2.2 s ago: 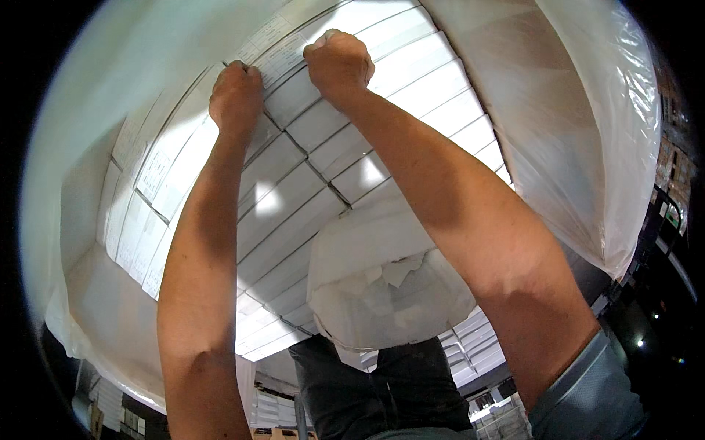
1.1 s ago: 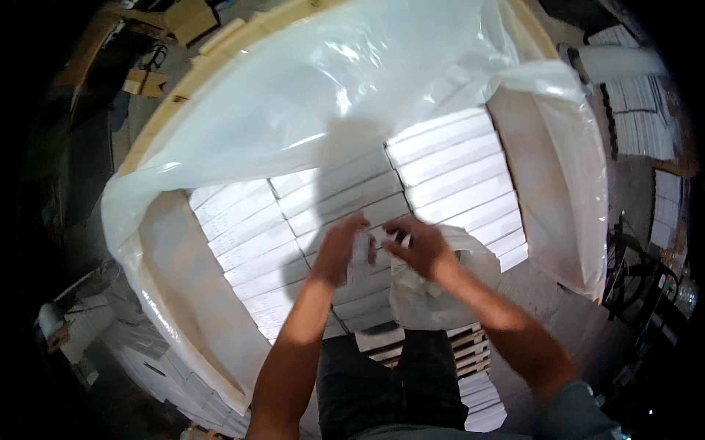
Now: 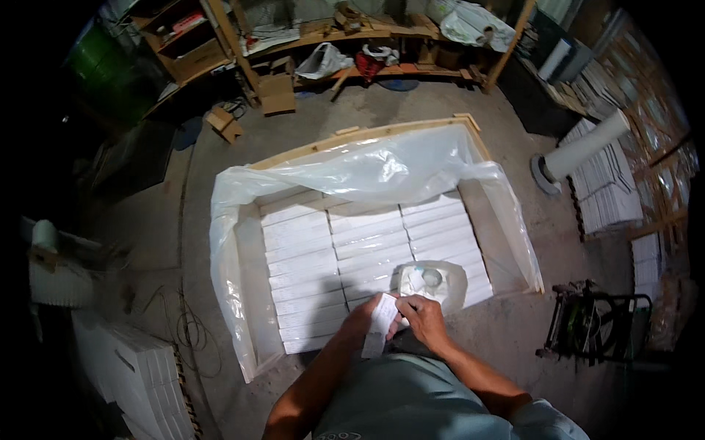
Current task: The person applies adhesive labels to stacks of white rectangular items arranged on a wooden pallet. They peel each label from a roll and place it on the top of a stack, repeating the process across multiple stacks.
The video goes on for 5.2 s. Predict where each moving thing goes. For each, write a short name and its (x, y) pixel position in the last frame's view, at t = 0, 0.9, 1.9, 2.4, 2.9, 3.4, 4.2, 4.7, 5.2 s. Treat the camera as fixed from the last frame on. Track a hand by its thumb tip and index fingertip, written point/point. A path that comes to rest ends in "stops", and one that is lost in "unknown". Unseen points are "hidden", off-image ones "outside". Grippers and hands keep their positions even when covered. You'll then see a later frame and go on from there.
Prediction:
white printed label: hidden (398, 320) (398, 335) (399, 329) (418, 318) (460, 285) (401, 280) (360, 252) (348, 225)
left hand: (378, 293)/(400, 300) (400, 301)/(405, 307) (408, 320)/(401, 319) (403, 313)/(400, 316) (417, 302)/(419, 305) (416, 293)/(410, 296) (391, 284)/(389, 290) (347, 251)/(346, 255) (336, 220)/(333, 223)
right hand: (402, 303)/(402, 308) (419, 301)/(416, 307) (415, 318)/(418, 318) (412, 315)/(413, 313) (429, 307)/(426, 308) (478, 284)/(475, 289) (414, 265)/(413, 269) (372, 245)/(375, 249) (359, 226)/(362, 229)

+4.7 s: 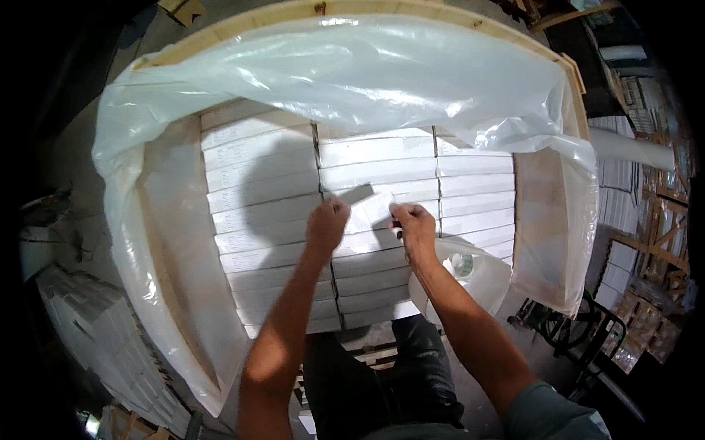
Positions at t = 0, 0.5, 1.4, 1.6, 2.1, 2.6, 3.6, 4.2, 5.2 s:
stack of white printed labels: hidden hidden hidden hidden hidden (368, 353) (402, 433) outside hidden
white printed label: (369, 212) (348, 152) (349, 152) (349, 152) (346, 174) hidden hidden hidden hidden
white printed label: hidden hidden hidden hidden hidden hidden (445, 416) (438, 416) (442, 400)
left hand: (346, 208)/(341, 210) (329, 143)/(322, 145) (330, 149)/(314, 150) (332, 151)/(318, 150) (325, 184)/(319, 186) (364, 309)/(391, 323) (451, 406)/(449, 387) (455, 416)/(441, 396) (458, 396)/(441, 375)
right hand: (394, 207)/(396, 213) (367, 158)/(369, 163) (373, 157)/(382, 161) (367, 147)/(370, 144) (375, 173)/(376, 179) (385, 338)/(386, 333) (498, 408)/(476, 411) (473, 407)/(463, 400) (473, 387)/(466, 381)

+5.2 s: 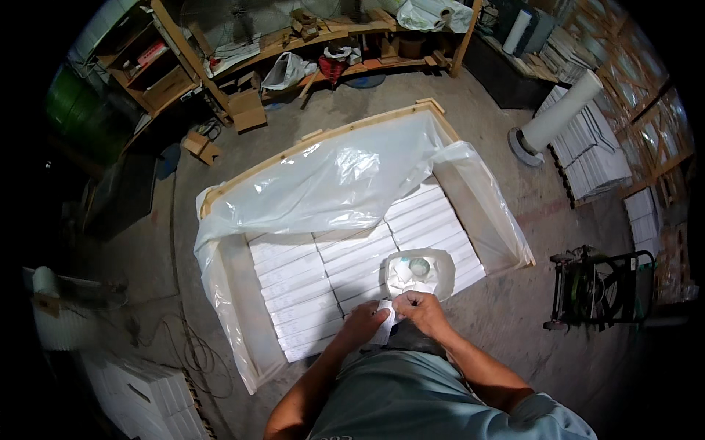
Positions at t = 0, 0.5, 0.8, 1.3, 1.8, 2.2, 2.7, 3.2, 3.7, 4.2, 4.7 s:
stack of white printed labels: hidden hidden hidden (387, 325) hidden hidden hidden hidden (330, 292) (351, 328) (356, 321)
white printed label: (383, 322) (423, 310) (446, 278) (416, 284) (358, 275) (336, 248) (334, 243) (332, 240) hidden hidden hidden
left hand: (387, 312)/(381, 310) (408, 300)/(405, 299) (403, 289)/(399, 290) (407, 286)/(402, 297) (346, 281)/(347, 290) (324, 245)/(324, 249) (321, 245)/(319, 250) (320, 241)/(314, 249) (323, 268)/(331, 276) (347, 299)/(364, 308) (352, 287)/(373, 297)
right hand: (396, 305)/(395, 306) (415, 297)/(413, 300) (462, 275)/(459, 280) (427, 275)/(431, 275) (371, 266)/(372, 273) (344, 239)/(351, 241) (342, 243)/(350, 242) (343, 237)/(349, 236) (332, 275)/(336, 275) (361, 307)/(363, 311) (373, 293)/(373, 296)

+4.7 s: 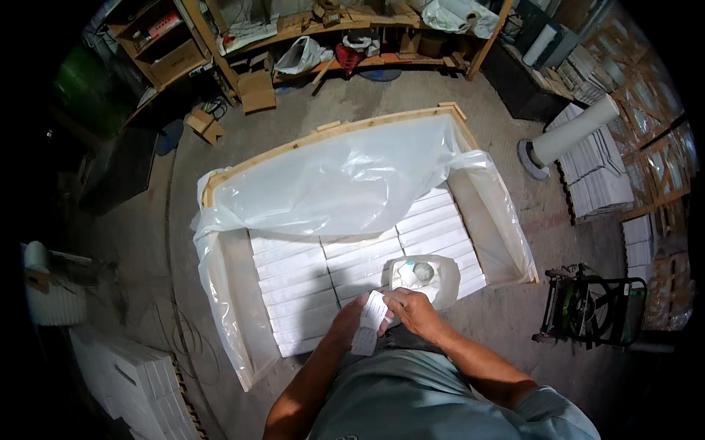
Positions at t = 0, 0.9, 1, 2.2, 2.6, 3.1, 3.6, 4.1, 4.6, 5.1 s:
stack of white printed labels: (367, 328) (368, 340) (369, 340) hidden hidden hidden hidden hidden (414, 275) (389, 240)
white printed label: hidden (390, 315) (391, 315) (394, 315) (401, 318) (412, 316) (438, 305) (448, 274) (436, 250) (412, 227)
left hand: (366, 293)/(385, 304) (392, 304)/(394, 304) (391, 304)/(394, 304) (395, 306)/(395, 309) (403, 309)/(396, 311) (417, 306)/(417, 303) (424, 300)/(419, 302) (425, 276)/(419, 281) (428, 255)/(428, 263) (401, 225)/(401, 230)
right hand: (388, 301)/(387, 304) (415, 294)/(406, 300) (414, 295)/(406, 299) (419, 301)/(417, 300) (418, 308)/(421, 303) (428, 304)/(426, 304) (443, 294)/(441, 296) (462, 270)/(465, 270) (450, 247)/(445, 250) (424, 226)/(424, 230)

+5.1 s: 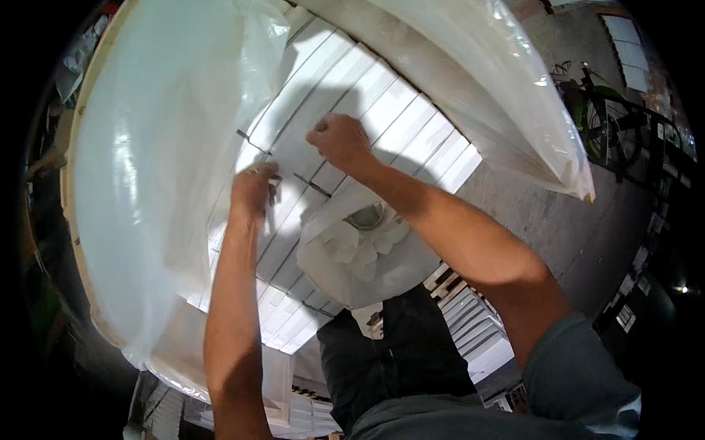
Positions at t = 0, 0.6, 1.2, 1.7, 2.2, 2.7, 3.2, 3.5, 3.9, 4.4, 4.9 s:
stack of white printed labels: (270, 209) (255, 173) (261, 202) (267, 226) (315, 359) (327, 412) (325, 434) outside outside hidden hidden
white printed label: (292, 152) (270, 123) (272, 117) hidden hidden hidden hidden hidden hidden hidden hidden
white printed label: hidden hidden hidden hidden hidden hidden (320, 425) outside outside (330, 428) (330, 420)
left hand: (272, 165)/(279, 172) (259, 131)/(260, 141) (264, 131)/(250, 140) (259, 190)/(258, 195) (282, 328)/(309, 324) (294, 396)/(322, 392) (290, 427)/(316, 419) outside/(323, 434) outside/(323, 426) (324, 432)/(329, 413) (322, 414)/(326, 399)
right hand: (313, 137)/(319, 137) (288, 108)/(295, 109) (291, 108)/(300, 105) (294, 125)/(303, 126) (310, 353)/(314, 336) (323, 407)/(328, 395) (328, 429)/(330, 418) outside outside/(327, 438) (333, 433)/(334, 421) (334, 432)/(337, 418)

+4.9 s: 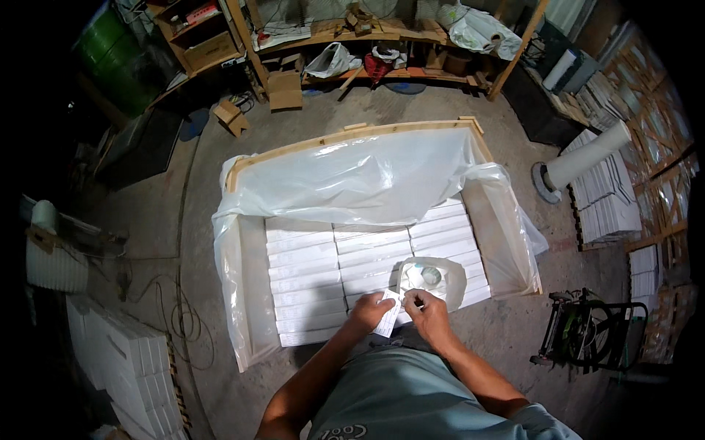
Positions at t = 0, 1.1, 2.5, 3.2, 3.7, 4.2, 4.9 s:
stack of white printed labels: hidden hidden hidden (324, 268) (330, 286) (337, 308) (364, 339)
white printed label: (388, 313) (433, 309) (359, 264) (355, 249) (353, 247) hidden hidden
left hand: (393, 302)/(392, 305) (418, 296)/(413, 297) (348, 263)/(346, 271) (346, 248)/(340, 249) (339, 245)/(332, 251) (337, 284)/(345, 295) (366, 308)/(381, 325)
right hand: (406, 301)/(408, 300) (434, 297)/(431, 299) (371, 260)/(373, 266) (364, 248)/(367, 252) (365, 245)/(370, 246) (343, 290)/(344, 292) (382, 318)/(382, 324)

